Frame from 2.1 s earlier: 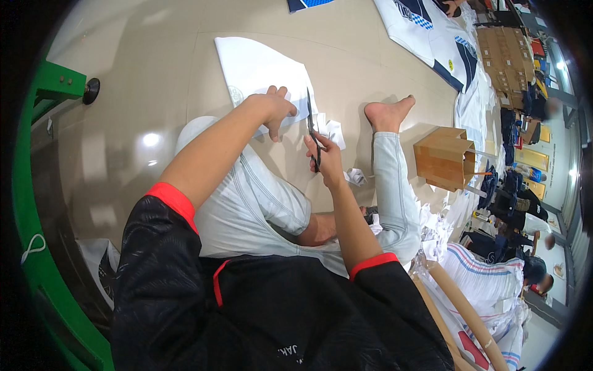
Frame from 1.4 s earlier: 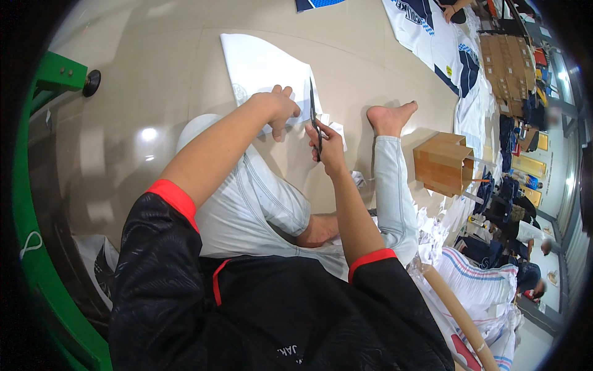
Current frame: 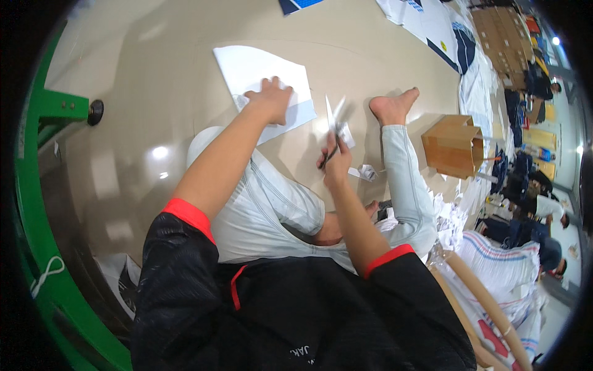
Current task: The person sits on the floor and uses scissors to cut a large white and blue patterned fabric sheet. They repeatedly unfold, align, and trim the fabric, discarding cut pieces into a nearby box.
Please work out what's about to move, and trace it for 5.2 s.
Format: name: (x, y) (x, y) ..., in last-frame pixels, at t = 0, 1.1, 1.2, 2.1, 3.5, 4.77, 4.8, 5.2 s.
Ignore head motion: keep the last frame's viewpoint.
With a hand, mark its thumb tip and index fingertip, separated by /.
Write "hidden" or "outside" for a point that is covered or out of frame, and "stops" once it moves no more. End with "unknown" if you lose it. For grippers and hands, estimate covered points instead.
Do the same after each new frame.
black scissors: (332, 134) (416, 186) (422, 195) (413, 232) (377, 226) (416, 235) (414, 236) (396, 251)
large pile of white fabric scraps: (448, 221) (448, 221) (448, 221) (448, 221) (448, 221) (416, 250) (415, 250) (421, 238)
small bunch of white fabric offcuts: (345, 135) (341, 148) (344, 156) (364, 210) hidden hidden hidden hidden
left hand: (279, 128)/(288, 92) (321, 152)/(308, 122) (335, 195)/(337, 169) (92, 87)/(98, 66) (287, 82)/(290, 63) (269, 78)/(268, 59) (266, 77)/(266, 58) (294, 74)/(302, 51)
right hand: (330, 134)/(331, 135) (379, 189)/(398, 172) (385, 201)/(408, 181) (413, 215)/(411, 211) (362, 219)/(363, 212) (397, 224)/(396, 224) (399, 226)/(398, 227) (382, 249)/(385, 248)

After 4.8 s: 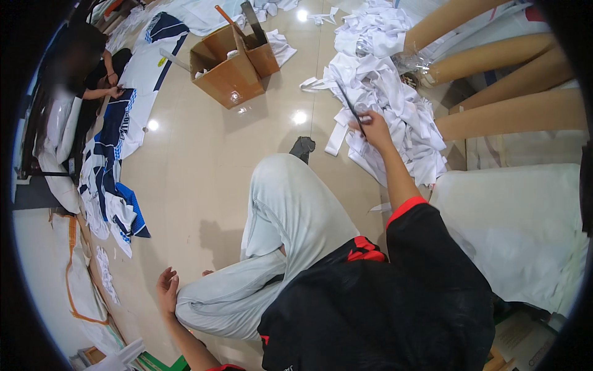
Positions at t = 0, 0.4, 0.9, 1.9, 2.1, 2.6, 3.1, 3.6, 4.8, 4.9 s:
black scissors: (355, 114) (378, 137) (355, 189) stops
cardboard tool box: (233, 66) (233, 66) (233, 66) (346, 94) (373, 108) (342, 79) (331, 79) (295, 98) (361, 104) (381, 110)
large pile of white fabric scraps: (386, 104) (381, 80) (381, 80) (381, 80) (381, 80) (381, 80) (389, 117) (360, 49) (341, 32) (341, 32)
left hand: (176, 277)/(170, 268) (170, 268)/(161, 254) (210, 227)/(197, 203) (224, 225)/(212, 205) (228, 231)/(218, 208) (222, 213)/(217, 195) (295, 117)/(297, 103) (247, 140)/(247, 134) (310, 124)/(304, 116) (328, 122)/(322, 105)
right hand: (349, 123)/(357, 119) (381, 145)/(385, 136) (368, 191)/(366, 179) (408, 98)/(399, 93) (431, 138)/(432, 94) (385, 111)/(425, 85) (390, 115)/(408, 107) (347, 50)/(358, 37) (508, 142)/(505, 126) (521, 160)/(525, 121)

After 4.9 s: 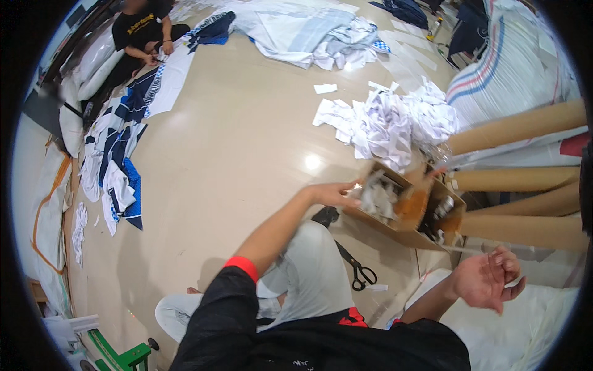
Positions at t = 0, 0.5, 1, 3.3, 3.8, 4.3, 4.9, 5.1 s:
cardboard tool box: (408, 208) (443, 205) stops
large white and blue printed fabric sheet: (292, 32) (292, 32) (283, 34) (94, 239) (99, 321) (146, 267) (134, 240) (99, 211)
left hand: (360, 205)/(356, 183) (242, 187)/(222, 177) (250, 194)/(229, 183) unknown
right hand: (505, 292)/(520, 265) (300, 104)/(300, 97) (308, 74)/(307, 70) (131, 43)/(134, 34) (278, 85)/(273, 72) (280, 167)/(278, 163) (218, 58)/(222, 57) outside

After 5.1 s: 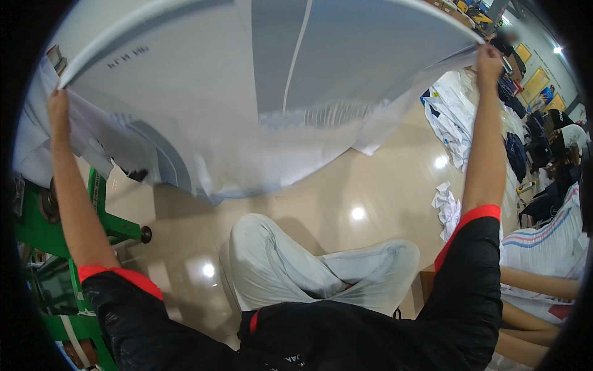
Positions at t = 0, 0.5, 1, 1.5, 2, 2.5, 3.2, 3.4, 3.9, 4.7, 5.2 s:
black scissors: (397, 313) (397, 313) (397, 313) hidden hidden hidden hidden hidden hidden hidden (457, 248)
large white and blue printed fabric sheet: (259, 93) (302, 142) (294, 153) (299, 165) (297, 149) (300, 148) (304, 159) (307, 155) (301, 160) stops
left hand: (61, 94)/(62, 89) (121, 194)/(119, 178) (176, 211)/(177, 194) (167, 213)/(167, 206) (193, 152)/(188, 152) (208, 197)/(214, 187) (213, 224)/(216, 221) (217, 224)/(219, 220) (244, 223)/(242, 214) (256, 216)/(252, 203) (250, 218)/(245, 204)
right hand: (479, 45)/(479, 45) (492, 180)/(493, 169) (429, 199)/(428, 193) (435, 208)/(434, 205) (415, 150)/(421, 150) (408, 196)/(405, 185) (418, 200)/(416, 191) (417, 225)/(420, 216) (395, 312)/(399, 307) (391, 305)/(399, 300) (462, 239)/(449, 237)

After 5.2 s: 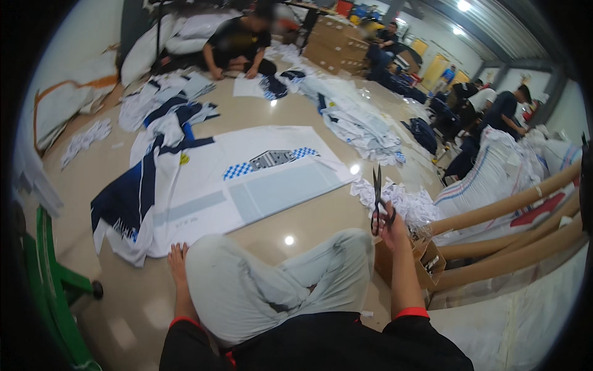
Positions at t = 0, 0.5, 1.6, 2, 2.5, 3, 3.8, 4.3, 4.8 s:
black scissors: (379, 202) (276, 255) (277, 255) (274, 253) (269, 257) (267, 247) (264, 242) (260, 239) (255, 229)
left hand: (190, 256)/(182, 243) (200, 262)/(190, 247) (198, 268)/(190, 252) (209, 268)/(195, 253) unknown
right hand: (388, 206)/(375, 210) (279, 245)/(276, 258) (279, 256)/(276, 261) (273, 253)/(275, 255) (270, 255)/(271, 256) (268, 249)/(268, 249) (263, 244)/(266, 247) (256, 240)/(259, 242) (252, 231)/(257, 233)

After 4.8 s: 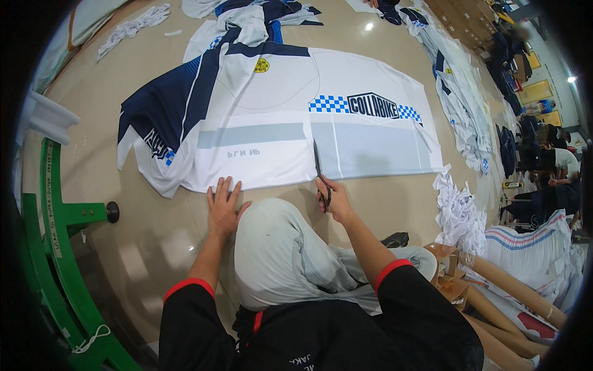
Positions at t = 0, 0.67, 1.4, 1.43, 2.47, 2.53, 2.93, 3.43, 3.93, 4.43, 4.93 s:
black scissors: (320, 176) (319, 153) (318, 144) (318, 144) (328, 173) (325, 173) (306, 160) (305, 160) (306, 158) (318, 154) (320, 146)
large white and blue printed fabric sheet: hidden hidden (300, 123) (300, 123) (296, 137) (296, 136) (294, 134) (290, 136) (291, 135) stops
right hand: (317, 180)/(319, 178) (314, 154)/(316, 156) (312, 145)/(315, 146) (312, 144)/(314, 146) (327, 181)/(326, 175) (320, 176)/(318, 175) (302, 156)/(299, 158) (302, 152)/(301, 155) (301, 153)/(300, 155) (313, 153)/(310, 157) (319, 148)/(315, 155)

